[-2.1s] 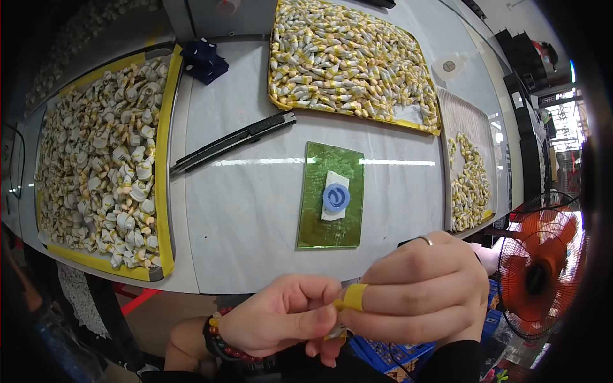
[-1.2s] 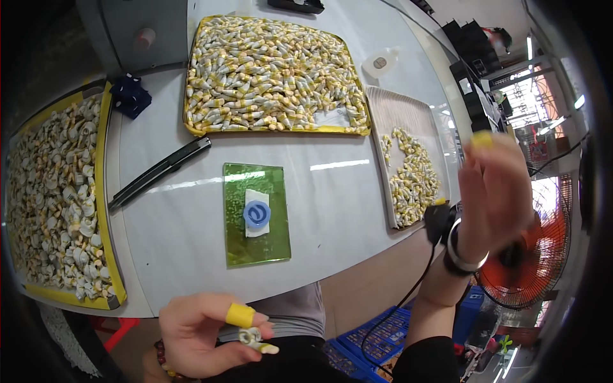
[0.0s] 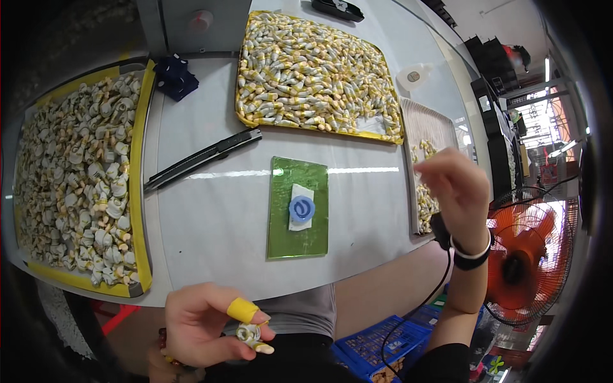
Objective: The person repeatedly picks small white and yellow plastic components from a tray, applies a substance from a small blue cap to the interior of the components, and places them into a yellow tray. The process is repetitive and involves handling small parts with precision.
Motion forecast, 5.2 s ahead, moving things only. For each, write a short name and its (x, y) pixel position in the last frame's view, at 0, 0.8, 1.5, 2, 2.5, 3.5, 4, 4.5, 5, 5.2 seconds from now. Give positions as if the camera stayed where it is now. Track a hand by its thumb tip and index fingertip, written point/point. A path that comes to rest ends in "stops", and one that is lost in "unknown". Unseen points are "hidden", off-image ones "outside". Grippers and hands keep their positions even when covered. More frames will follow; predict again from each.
white and yellow figurine torso: (248, 334) (230, 341) (281, 339) (302, 337) (311, 340) (308, 328) (313, 335) (66, 228) hidden hidden
small white and yellow figurine arm: (263, 349) (244, 359) (303, 347) (322, 343) (325, 347) (296, 332) (310, 340) hidden hidden hidden
small white and yellow figurine arm: hidden hidden (328, 289) (321, 328) (319, 333) (310, 341) (322, 350) hidden hidden hidden
left hand: (253, 353)/(248, 313) (233, 368)/(238, 319) (301, 364)/(280, 324) (312, 350)/(298, 326) (314, 352)/(306, 333) (307, 340)/(315, 311) (314, 348)/(315, 331) (70, 254)/(59, 203) (115, 28)/(117, 23) (96, 28)/(99, 21)
right hand: (424, 179)/(416, 171) (334, 220)/(323, 208) (338, 290)/(342, 282) (323, 321)/(342, 326) (325, 334)/(334, 328) (336, 334)/(334, 324) (326, 348)/(322, 340) (380, 306)/(388, 290) (408, 281)/(417, 274) (433, 185)/(437, 176)

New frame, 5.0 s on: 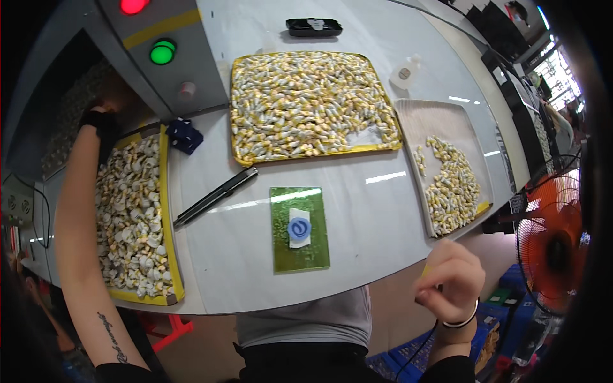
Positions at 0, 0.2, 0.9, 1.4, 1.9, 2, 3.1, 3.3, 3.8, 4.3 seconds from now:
white and yellow figurine torso: hidden hidden (273, 376) (287, 340) (277, 327) (275, 325) (299, 328) (301, 328) (283, 315) (287, 313)
small white and yellow figurine arm: hidden hidden hidden (312, 236) hidden hidden hidden hidden hidden (281, 312)
left hand: (130, 91)/(130, 86) (112, 97)/(113, 90) outside/(286, 369) (276, 354)/(301, 330) (256, 333)/(292, 318) (254, 329)/(291, 317) (279, 314)/(316, 324) (279, 313)/(321, 321) (264, 320)/(293, 305) (262, 313)/(301, 307)
right hand: (413, 290)/(418, 283) (434, 186)/(435, 176) (365, 163)/(344, 151) (334, 242)/(320, 235) (334, 240)/(318, 228) (337, 241)/(314, 228) (308, 321)/(301, 300) (309, 314)/(302, 305) (445, 156)/(443, 149) (436, 164)/(432, 156)

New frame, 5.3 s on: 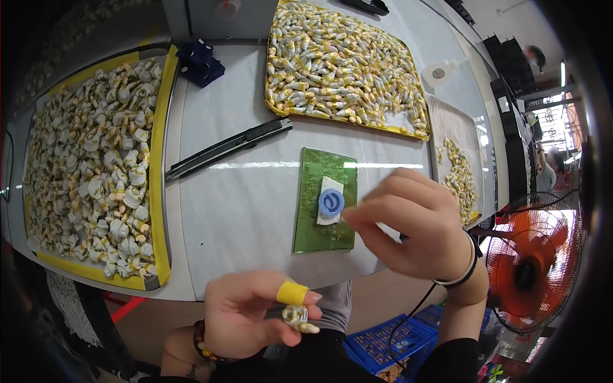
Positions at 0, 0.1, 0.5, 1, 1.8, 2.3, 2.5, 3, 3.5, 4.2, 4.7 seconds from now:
white and yellow figurine torso: (295, 315) (304, 324) (326, 337) (336, 338) (326, 328) (333, 330) (335, 334) (341, 340) (344, 341) (345, 338) (345, 335)
small white and yellow figurine arm: (308, 328) (324, 336) (345, 344) (352, 345) (320, 331) (329, 333) (332, 336) (336, 341) (342, 343) (344, 339) (343, 335)
small white and yellow figurine arm: hidden hidden (341, 328) (343, 331) (333, 342) (340, 347) (343, 350) (348, 353) (353, 355) (356, 352) (355, 348)
left hand: (298, 344)/(299, 295) (319, 359)/(302, 304) (334, 348)/(333, 317) (342, 346)/(335, 324) (327, 340)/(330, 306) (328, 346)/(324, 324) (331, 349)/(326, 327) (332, 354)/(334, 333) (337, 353)/(335, 334) stops
right hand: (372, 224)/(360, 218) (373, 263)/(371, 261) (344, 321)/(365, 324) (344, 324)/(361, 323) (347, 332)/(346, 323) (343, 338)/(345, 328) (345, 344)/(345, 331) (358, 351)/(353, 335) (349, 351)/(353, 335) (344, 352)/(357, 334) (340, 351)/(358, 330)

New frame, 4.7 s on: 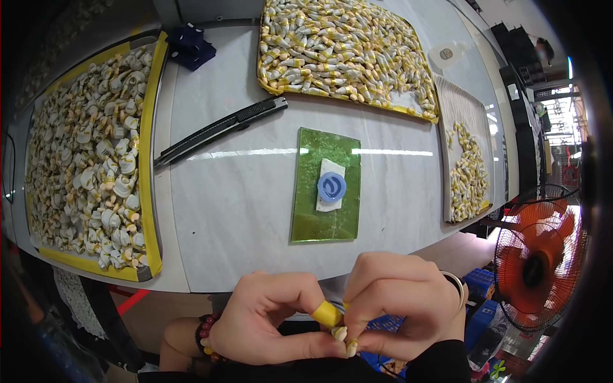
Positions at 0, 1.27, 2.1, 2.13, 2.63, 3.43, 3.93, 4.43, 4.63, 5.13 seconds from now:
small white and yellow figurine arm: (351, 349) (350, 353) (344, 344) (344, 344) (347, 344) (356, 333) hidden hidden hidden hidden
left hand: (332, 349)/(331, 329) (336, 351)/(332, 332) (327, 345)/(336, 324) (327, 345)/(335, 324) (331, 340)/(336, 317) (344, 340)/(335, 307) (80, 239)/(54, 208) outside outside outside
right hand: (336, 351)/(356, 329) (339, 353)/(356, 331) (352, 335)/(347, 322) (353, 333)/(346, 323) (356, 334)/(352, 324) (349, 329)/(357, 310) (385, 307)/(390, 290) (392, 300)/(401, 290) (422, 275)/(434, 267) (418, 96)/(413, 86)

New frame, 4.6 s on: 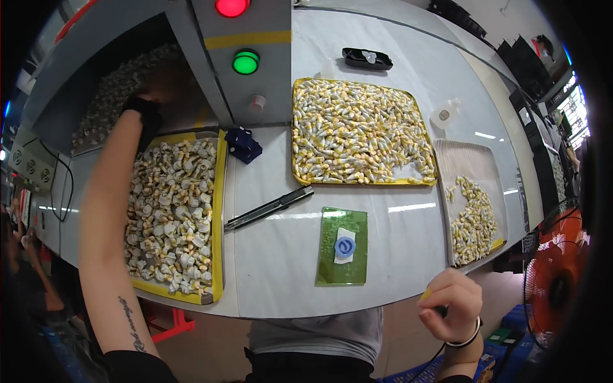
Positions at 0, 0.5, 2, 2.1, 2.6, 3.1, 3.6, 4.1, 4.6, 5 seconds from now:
white and yellow figurine torso: hidden hidden (327, 335) (328, 331) (342, 336) (340, 340) (344, 340) (353, 337) (339, 334) (335, 335)
small white and yellow figurine arm: hidden hidden (356, 251) (363, 278) (342, 322) (349, 328) (356, 333) (363, 338) (348, 342) (343, 343)
left hand: (177, 80)/(180, 65) outside/(287, 375) (309, 336)/(338, 331) (309, 325)/(339, 331) (330, 322)/(348, 337) (331, 328)/(346, 342) (333, 328)/(350, 338) (351, 349)/(354, 324) (338, 348)/(348, 324) (334, 345)/(339, 325)
right hand: (418, 307)/(426, 300) (419, 164)/(415, 156) (374, 261)/(364, 254) (365, 286)/(363, 280) (353, 322)/(344, 321) (361, 328)/(353, 326) (359, 327)/(354, 324) (369, 338)/(365, 332) (488, 214)/(491, 201) (469, 212)/(467, 204)

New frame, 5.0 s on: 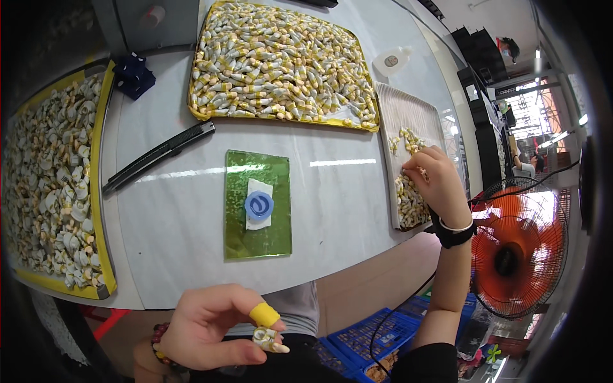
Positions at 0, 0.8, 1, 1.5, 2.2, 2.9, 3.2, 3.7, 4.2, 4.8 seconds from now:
white and yellow figurine torso: (264, 338) (256, 349) (258, 344) (271, 345) (280, 347) (264, 338) (270, 338) hidden hidden hidden
small white and yellow figurine arm: (279, 349) (272, 360) (278, 355) (291, 353) (294, 358) (258, 341) (268, 341) hidden hidden hidden
small white and yellow figurine arm: (403, 173) (370, 231) (353, 255) (283, 336) (285, 342) (274, 354) (282, 354) hidden hidden hidden
left hand: (267, 356)/(268, 320) (260, 372)/(263, 332) (263, 368)/(256, 326) (280, 352)/(259, 333) (283, 352)/(263, 336) (270, 352)/(270, 324) (278, 351)/(277, 331) (38, 242)/(33, 182) (91, 25)/(98, 17) outside
right hand: (413, 169)/(410, 160) (296, 211)/(285, 202) (296, 218)/(285, 208) (290, 326)/(300, 332) (292, 337)/(299, 335) (285, 344)/(272, 334) (284, 347)/(277, 339) (319, 332)/(328, 310) (363, 302)/(370, 296) (365, 109)/(364, 106)

